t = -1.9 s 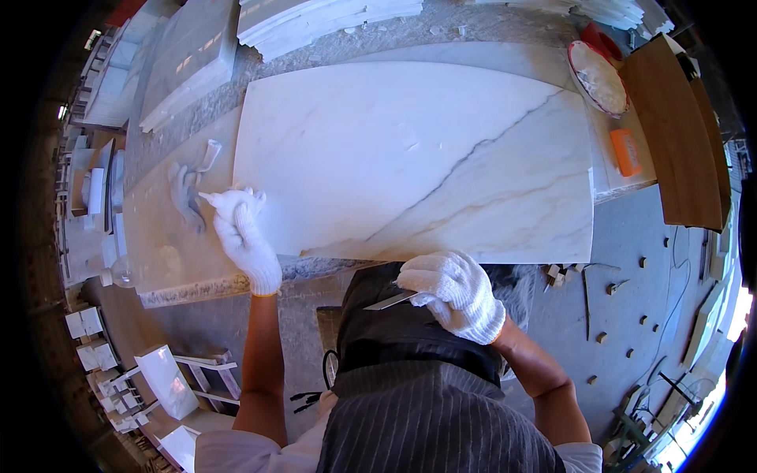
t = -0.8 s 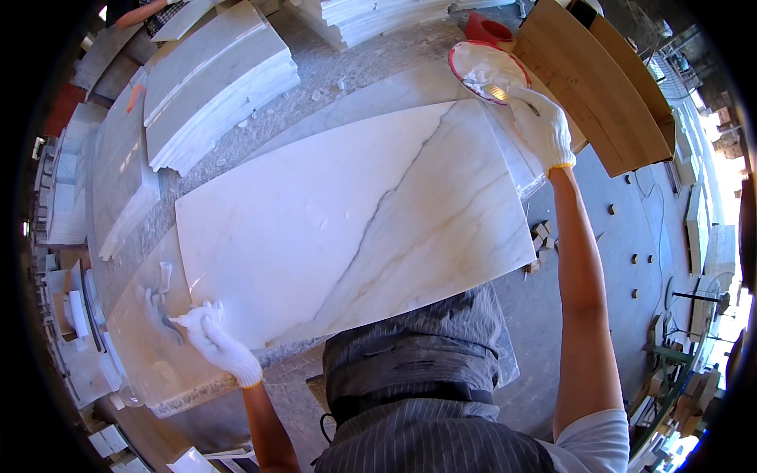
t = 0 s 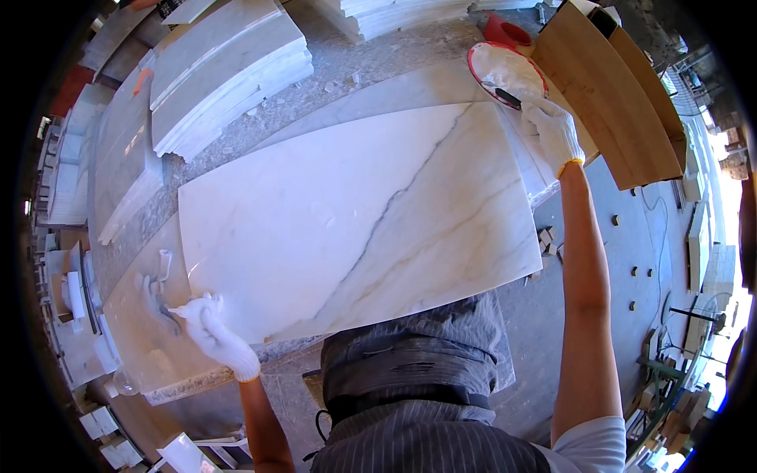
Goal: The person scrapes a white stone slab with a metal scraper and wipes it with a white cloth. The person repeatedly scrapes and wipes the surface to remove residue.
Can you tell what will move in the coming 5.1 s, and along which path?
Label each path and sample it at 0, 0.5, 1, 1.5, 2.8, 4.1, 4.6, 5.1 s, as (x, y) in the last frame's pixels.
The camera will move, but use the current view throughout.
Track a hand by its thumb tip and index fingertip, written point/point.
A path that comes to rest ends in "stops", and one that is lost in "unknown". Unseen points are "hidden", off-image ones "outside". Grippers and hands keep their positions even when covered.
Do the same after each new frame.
metal scraper blade: (511, 101) (514, 110) (333, 303) (300, 260) (295, 273) (298, 270) (284, 260) (285, 265)
left hand: (204, 311)/(200, 302) (205, 311)/(201, 301) (209, 309)/(204, 301) (207, 312)/(200, 301) (214, 301)/(198, 300) (223, 301)/(206, 298) stops
right hand: (528, 107)/(520, 101) (537, 119)/(529, 111) (358, 305)/(350, 289) (321, 265)/(319, 249) (316, 282)/(312, 263) (319, 286)/(305, 257) (314, 276)/(296, 252) (323, 280)/(300, 260)

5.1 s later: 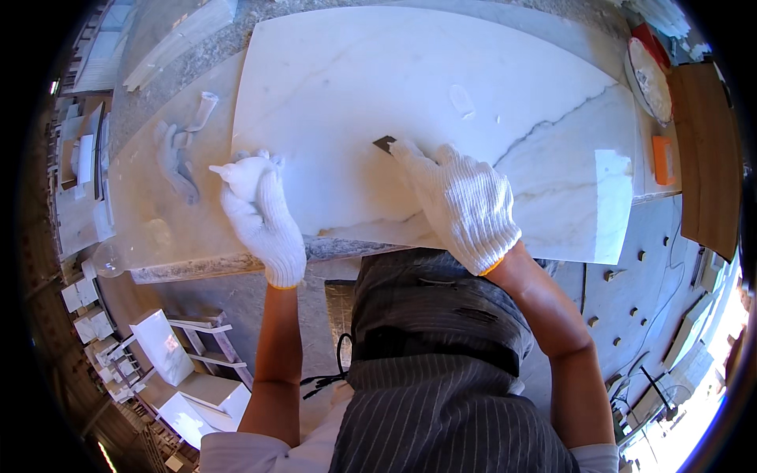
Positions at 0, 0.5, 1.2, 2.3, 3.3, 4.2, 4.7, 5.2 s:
metal scraper blade: (387, 145) (391, 151) (419, 193) (421, 192) (421, 185) (383, 165) (384, 167) (388, 174)
small white squeeze bottle: (242, 176) (265, 161) (323, 140) (327, 137) (321, 139) (264, 167) (267, 165) (278, 162)
left hand: (270, 173)/(259, 161) (274, 168)/(259, 145) (303, 150)/(313, 112) (300, 146)/(315, 113) (303, 146)/(312, 116) (276, 171)/(255, 151) (276, 168)/(254, 147) (282, 169)/(261, 144)
right hand: (429, 180)/(410, 146) (436, 186)/(412, 147) (442, 233)/(439, 194) (441, 231)/(442, 192) (443, 226)/(439, 188) (415, 198)/(402, 164) (425, 201)/(401, 163) (436, 207)/(414, 168)

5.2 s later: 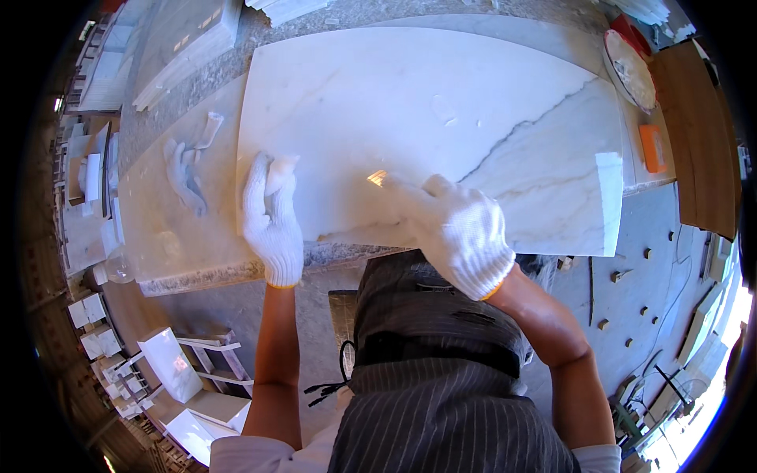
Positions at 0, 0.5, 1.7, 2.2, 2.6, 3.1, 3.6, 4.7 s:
metal scraper blade: (380, 180) (460, 166) (458, 165) (454, 181) (413, 266) (475, 264) (646, 100) (631, 89)
small white squeeze bottle: (280, 174) (305, 165) (313, 166) (302, 167) (251, 169) (391, 204) (288, 192) (292, 191)
left hand: (284, 180)/(264, 157) (294, 175)/(294, 143) (296, 174)/(300, 150) (288, 173)/(284, 147) (269, 170)/(254, 156) (406, 216)/(395, 186) (307, 203)/(297, 182) (311, 195)/(288, 178)
right hand: (426, 209)/(402, 172) (470, 205)/(474, 169) (468, 205)/(475, 170) (463, 227)/(469, 188) (436, 294)/(431, 254) (507, 282)/(505, 240) (651, 118)/(649, 105) (641, 103)/(637, 92)

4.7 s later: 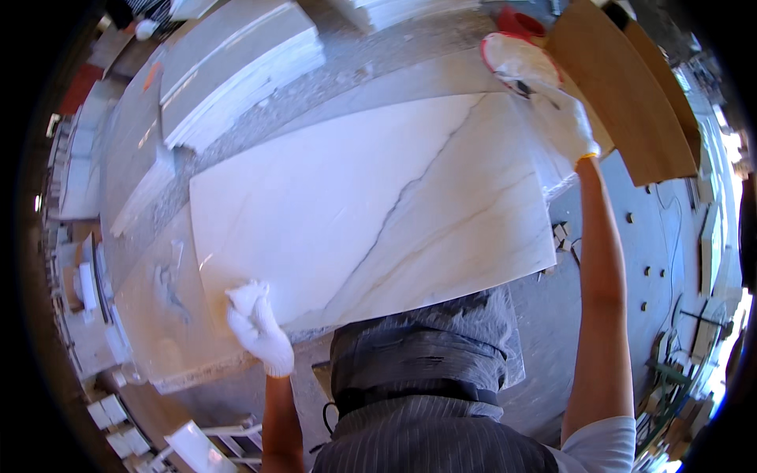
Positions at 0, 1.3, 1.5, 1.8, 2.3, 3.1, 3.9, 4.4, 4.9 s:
metal scraper blade: (525, 89) (321, 261) (320, 261) (321, 262) (325, 264) (344, 279) (319, 264) (323, 267) (313, 260)
right hand: (539, 98)/(533, 88) (342, 275)/(330, 251) (340, 274)/(329, 251) (340, 275)/(329, 250) (344, 279)/(334, 253) (365, 296)/(356, 268) (340, 278)/(331, 253) (347, 278)/(332, 256) (349, 272)/(329, 255)

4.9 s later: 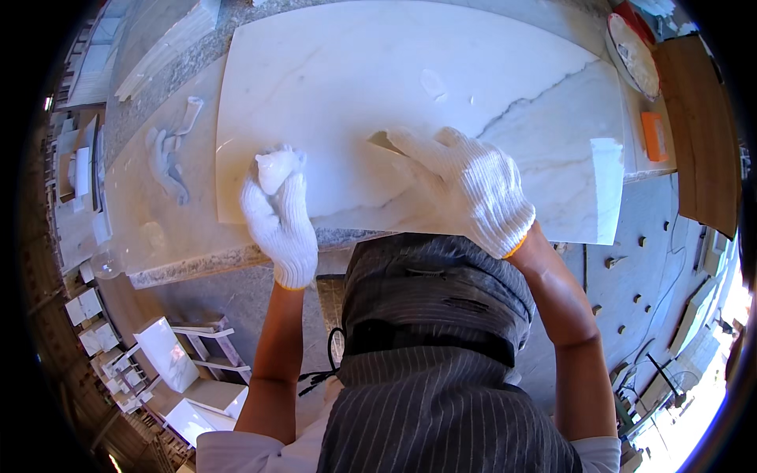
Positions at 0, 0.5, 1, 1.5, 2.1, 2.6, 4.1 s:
metal scraper blade: (386, 143) (458, 113) (483, 124) (482, 124) (482, 122) (483, 123) (408, 173)
small white squeeze bottle: (274, 169) (296, 160) (312, 148) (315, 147) (316, 147) (316, 147) (292, 143)
left hand: (289, 174)/(279, 154) (292, 167)/(279, 141) (296, 160)/(297, 129) (297, 162)/(300, 129) (300, 162)/(302, 132) (299, 161)/(302, 131) (290, 152)/(267, 128)
right hand: (426, 172)/(409, 142) (478, 150)/(475, 109) (493, 159)/(501, 125) (492, 161)/(501, 125) (491, 159)/(502, 124) (491, 159)/(502, 124) (436, 199)/(433, 175)

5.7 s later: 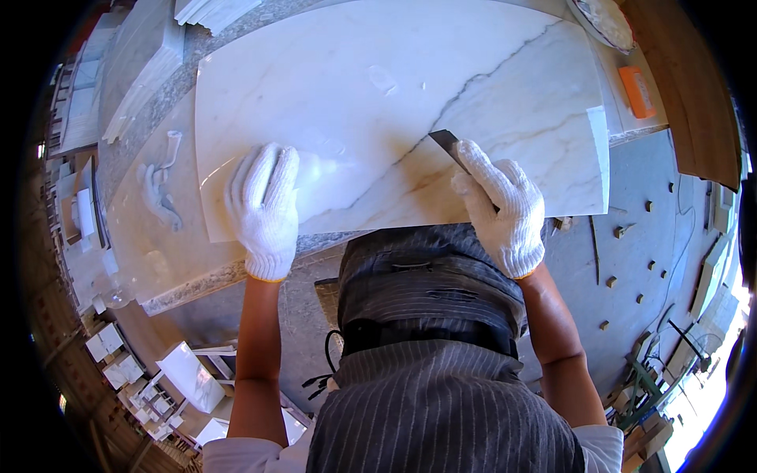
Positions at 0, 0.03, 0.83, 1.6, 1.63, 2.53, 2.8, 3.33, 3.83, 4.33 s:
metal scraper blade: (448, 144) (448, 144) (448, 144) (474, 137) (491, 125) (300, 227) (434, 78) (383, 64) (371, 59) (372, 65)
small white squeeze bottle: (305, 168) (305, 168) (299, 169) (213, 178) (212, 180) (206, 188) (190, 210) (199, 205) stops
left hand: (288, 179)/(291, 153) (288, 179)/(291, 153) (286, 183)/(283, 153) (238, 169)/(217, 161) (236, 170)/(215, 163) (226, 179)/(216, 170) (214, 198)/(207, 192) (218, 194)/(216, 191) (224, 195)/(210, 188) (220, 193)/(216, 186)
right hand: (460, 184)/(466, 149) (460, 184)/(466, 149) (459, 181)/(466, 145) (492, 163)/(488, 151) (508, 148)/(504, 133) (326, 237)/(316, 227) (453, 112)/(449, 90) (415, 90)/(403, 59) (406, 87)/(391, 54) (405, 92)/(389, 58)

